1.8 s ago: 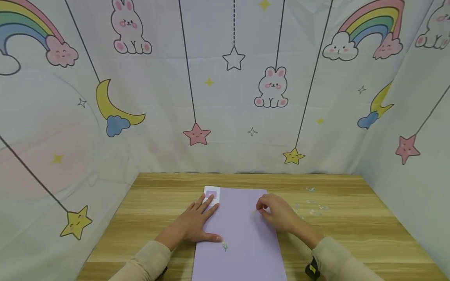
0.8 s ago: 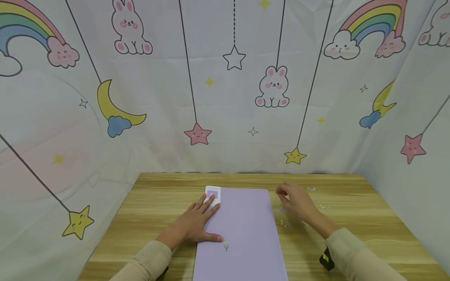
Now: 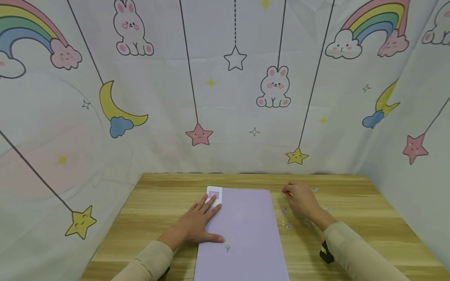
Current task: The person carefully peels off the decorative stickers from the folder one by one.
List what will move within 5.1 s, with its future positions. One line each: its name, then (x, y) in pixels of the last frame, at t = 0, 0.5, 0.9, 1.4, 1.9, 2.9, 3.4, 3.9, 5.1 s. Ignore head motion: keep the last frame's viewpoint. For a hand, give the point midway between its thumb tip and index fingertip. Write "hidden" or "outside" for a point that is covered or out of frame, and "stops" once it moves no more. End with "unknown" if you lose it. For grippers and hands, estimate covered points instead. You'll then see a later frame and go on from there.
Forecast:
right hand: (279, 192) (278, 195) (277, 200) (277, 200) (277, 199) (267, 197) (256, 203) (250, 210) (224, 243)

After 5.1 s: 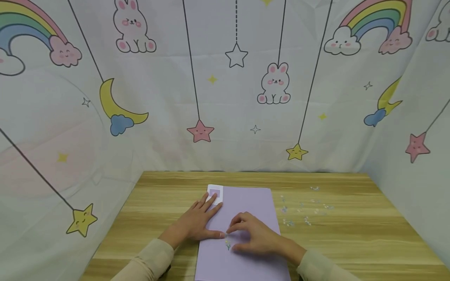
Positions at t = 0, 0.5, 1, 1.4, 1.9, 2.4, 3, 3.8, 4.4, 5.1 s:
flower sticker with green stem: (229, 244) (229, 244) (228, 245) (228, 245) (229, 245) (228, 245) (228, 245) (232, 244) (236, 243) (241, 235)
right hand: (226, 239) (224, 241) (224, 242) (225, 242) (224, 240) (224, 239) (226, 239) (229, 237) (233, 235) (240, 230)

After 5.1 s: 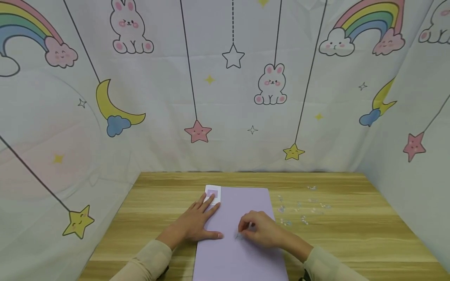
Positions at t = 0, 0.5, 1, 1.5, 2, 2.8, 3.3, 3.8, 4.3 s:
flower sticker with green stem: (238, 235) (251, 218) (263, 209) (276, 198) (285, 194) (286, 197) (286, 199) stops
right hand: (238, 230) (249, 216) (261, 207) (273, 197) (282, 192) (283, 195) (283, 198) (283, 196) (287, 196)

